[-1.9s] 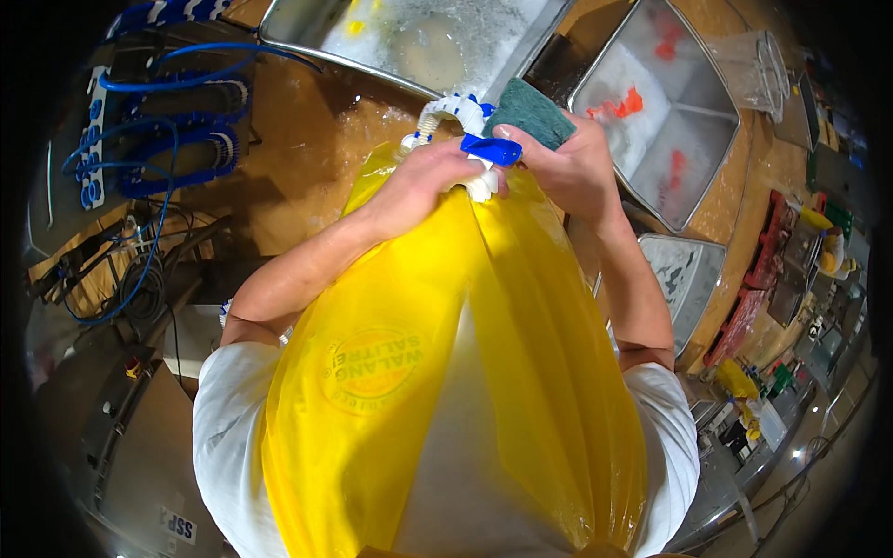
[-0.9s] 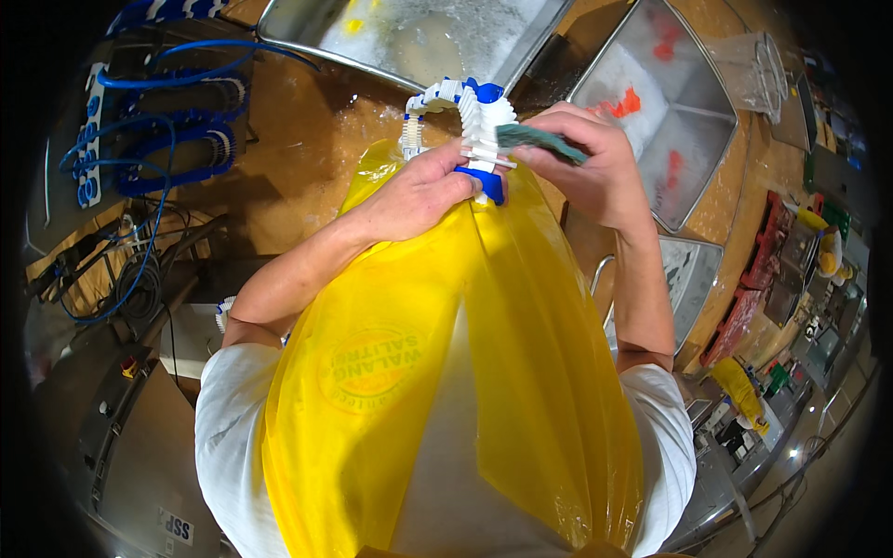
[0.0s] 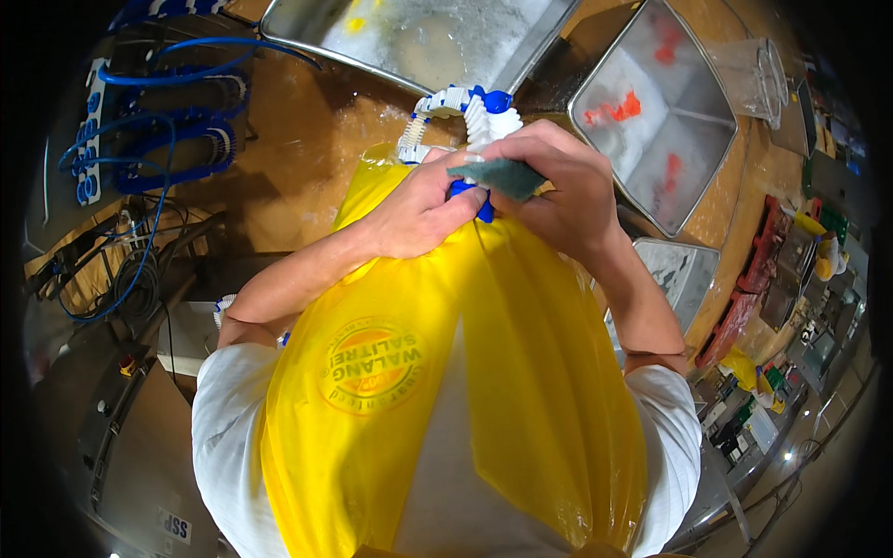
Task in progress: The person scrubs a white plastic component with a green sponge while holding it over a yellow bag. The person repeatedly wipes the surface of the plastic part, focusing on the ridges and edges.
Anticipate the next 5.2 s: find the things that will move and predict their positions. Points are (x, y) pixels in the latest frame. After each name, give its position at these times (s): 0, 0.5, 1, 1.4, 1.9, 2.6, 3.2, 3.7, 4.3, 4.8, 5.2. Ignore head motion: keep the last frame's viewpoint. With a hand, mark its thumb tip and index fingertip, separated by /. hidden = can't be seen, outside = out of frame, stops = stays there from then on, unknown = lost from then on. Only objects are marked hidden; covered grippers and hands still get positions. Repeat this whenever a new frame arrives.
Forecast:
green scouring sponge: (502, 176) (567, 166) (552, 182) (471, 202) (490, 235) (493, 219) (524, 184) (542, 177) (508, 192) (525, 179) (508, 189)
left hand: (481, 196)/(493, 197) (477, 193)/(502, 188) (482, 194)/(503, 186) (488, 216)/(508, 208) (480, 236)/(512, 194) (483, 203)/(509, 173) (478, 196)/(502, 166) (476, 198)/(504, 171) (480, 205)/(506, 174) (476, 192)/(499, 167) (470, 198)/(497, 176)
right hand: (493, 185)/(492, 157) (556, 174)/(558, 147) (542, 196)/(538, 168) (493, 205)/(473, 189) (497, 235)/(484, 216) (491, 224)/(483, 194) (497, 198)/(499, 187) (516, 192)/(513, 186) (486, 194)/(488, 183) (501, 172)/(498, 179) (488, 188)/(486, 181)

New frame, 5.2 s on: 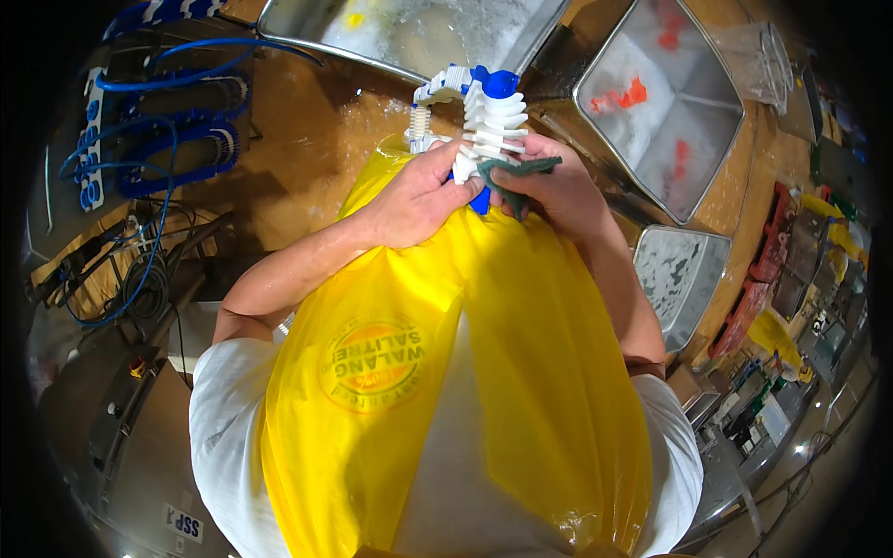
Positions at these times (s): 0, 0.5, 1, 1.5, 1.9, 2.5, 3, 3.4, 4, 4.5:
white and blue ridged plastic chain: (486, 119) (478, 117) (479, 120) (464, 98) (480, 104) (480, 117) (471, 113) (485, 116) (494, 123) (492, 115)
green scouring sponge: (513, 173) (560, 155) (531, 144) (507, 119) (512, 143) (486, 183) (538, 173) (535, 185) (555, 157) (533, 140)
left hand: (475, 183)/(502, 160) (478, 165)/(506, 146) (479, 171)/(495, 172) (487, 178)/(498, 170) (484, 150)/(505, 145) (481, 187)/(501, 160) (472, 177)/(487, 128) (483, 170)/(503, 135) (489, 164)/(507, 161) (496, 172)/(505, 170)
right hand: (493, 172)/(491, 165) (537, 153)/(540, 133) (511, 152)/(517, 136) (496, 130)/(507, 125) (509, 150)/(494, 121) (493, 186)/(472, 155) (508, 168)/(517, 145) (513, 174)/(517, 153) (529, 154)/(533, 142) (507, 148)/(522, 132)

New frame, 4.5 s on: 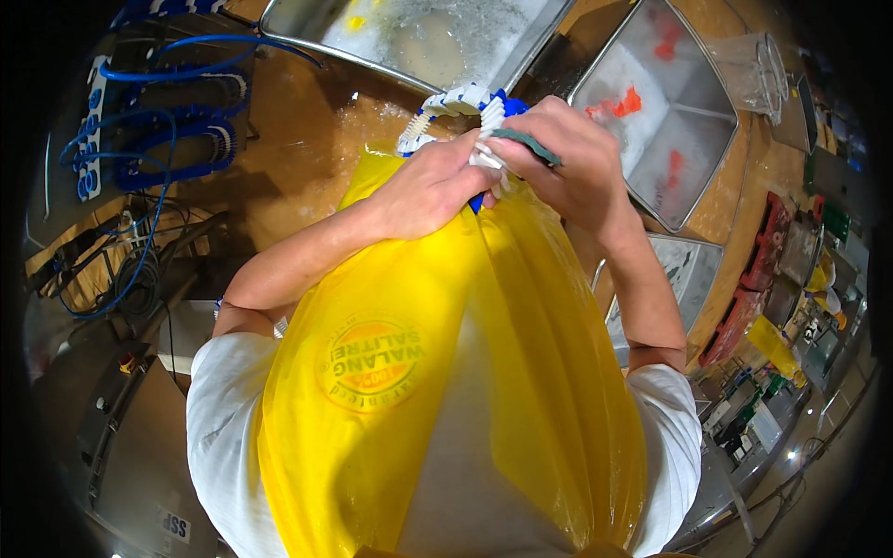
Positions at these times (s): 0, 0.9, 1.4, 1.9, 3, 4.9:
white and blue ridged plastic chain: (487, 119) (480, 122) (481, 119) (474, 123) (465, 111) (481, 104)
green scouring sponge: (526, 144) (535, 147) (565, 152) (520, 140) (486, 170) (545, 132)
left hand: (489, 174)/(498, 174) (470, 135)/(500, 158) (467, 171)/(506, 142) (468, 172)/(500, 173) (455, 185)/(491, 159) (477, 161)/(504, 127)
right hand: (501, 151)/(516, 136) (518, 149)/(524, 134) (541, 158)/(535, 135) (497, 151)/(503, 138) (498, 172)/(468, 142) (515, 138)/(509, 137)

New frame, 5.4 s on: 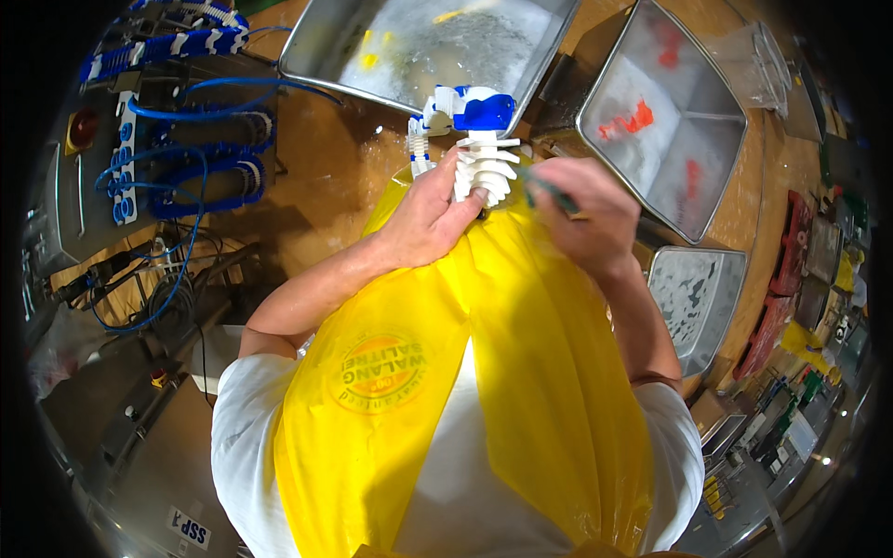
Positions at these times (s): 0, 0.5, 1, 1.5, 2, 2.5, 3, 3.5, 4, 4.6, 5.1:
white and blue ridged plastic chain: (477, 137) (489, 145) (491, 153) (470, 147) (477, 143) (471, 150) (467, 146) (472, 146) (459, 137) (464, 135) (458, 144)
green scouring sponge: (553, 194) (521, 210) (499, 215) (492, 215) (487, 192) (539, 120) (522, 157) (530, 148) (498, 141) (516, 130) (488, 148)
left hand: (480, 193)/(498, 166) (487, 208)/(501, 173) (487, 214)/(506, 188) (472, 203)/(488, 164) (476, 202)/(499, 173) (464, 184)/(490, 177) (465, 185)/(488, 171) (472, 164)/(499, 173) (468, 181)/(493, 197) (473, 181)/(503, 183) (485, 202)/(506, 206)
right hand: (537, 186)/(538, 171) (528, 204)/(520, 182) (497, 217)/(479, 192) (489, 222)/(478, 196) (490, 191)/(480, 165) (516, 129)/(511, 130) (501, 165)/(496, 148) (517, 158)/(507, 133) (477, 156)/(484, 138) (495, 144)/(496, 137) (486, 165)/(492, 150)

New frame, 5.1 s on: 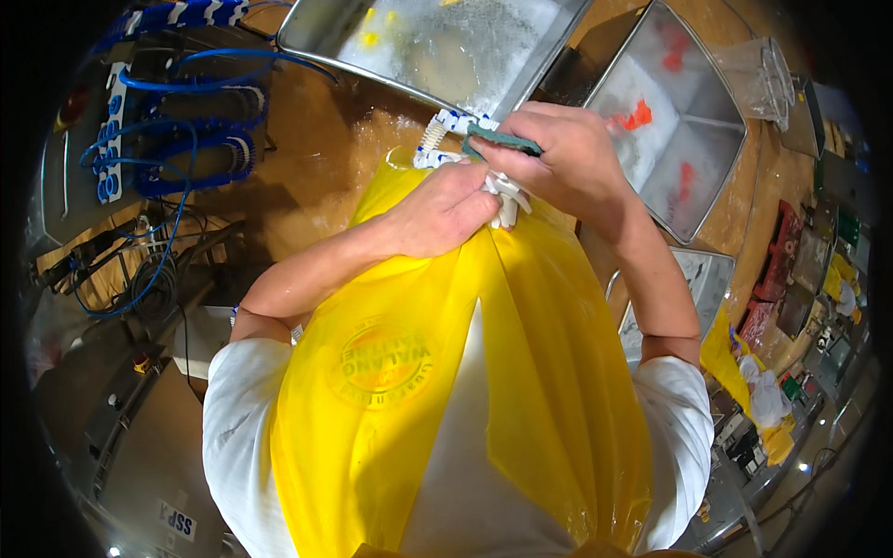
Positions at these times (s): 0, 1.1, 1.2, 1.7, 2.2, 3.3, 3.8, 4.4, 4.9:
white and blue ridged plastic chain: (469, 134) (488, 142) (488, 141) (473, 115) (483, 122) (479, 135) (478, 130) (474, 137) (476, 141)
green scouring sponge: (502, 141) (546, 143) (539, 146) (586, 145) (558, 167) (512, 205) (547, 201) (488, 203) (567, 200)
left hand: (493, 196)/(513, 201) (484, 178)/(516, 181) (485, 181)/(517, 182) (479, 175)/(504, 137) (484, 196)/(507, 164) (476, 205)/(492, 180) (476, 196)/(492, 169) (480, 197)/(497, 181) (484, 203)/(505, 171)
right hand: (499, 158)/(505, 143) (533, 157)/(534, 147) (518, 153)/(524, 140) (566, 142)/(552, 137) (539, 172)/(539, 165) (489, 197)/(485, 179) (513, 206)/(509, 184) (487, 204)/(471, 185) (533, 198)/(535, 180)

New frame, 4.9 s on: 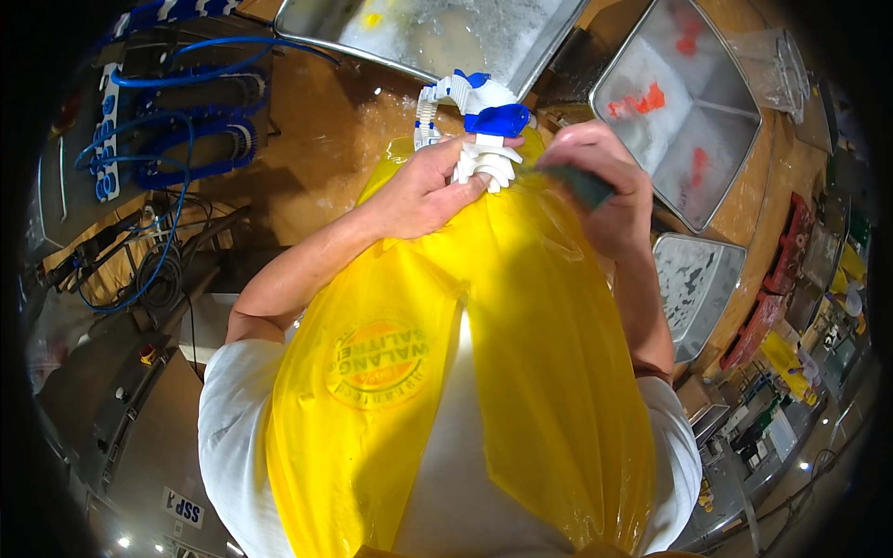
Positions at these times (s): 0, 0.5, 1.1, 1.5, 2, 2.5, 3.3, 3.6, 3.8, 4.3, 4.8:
white and blue ridged plastic chain: (479, 119) (484, 121) (485, 122) (483, 119) (495, 120) (496, 120) (470, 108) (472, 108) (473, 110) (478, 113) (492, 106)
green scouring sponge: (576, 183) (505, 192) (529, 202) (583, 170) (572, 170) (556, 147) (533, 132) (526, 128) (530, 124) (521, 146) (540, 143)
left hand: (487, 184)/(510, 150) (484, 192)/(503, 163) (483, 193)/(512, 166) (489, 178)/(512, 146) (498, 188)/(522, 163) (504, 181)/(515, 164) (485, 153)/(493, 150) (487, 158)/(496, 160) (483, 160)/(495, 166) (483, 161)/(505, 165) (492, 178)/(509, 171)
right hand: (539, 180)/(541, 160) (505, 200)/(491, 173) (542, 194)/(534, 167) (563, 169)/(557, 157) (552, 174)/(550, 166) (532, 147)/(538, 127) (514, 138)/(514, 142) (509, 127)/(511, 132) (503, 127)/(516, 120) (504, 151)/(515, 145) (518, 151)/(523, 135)

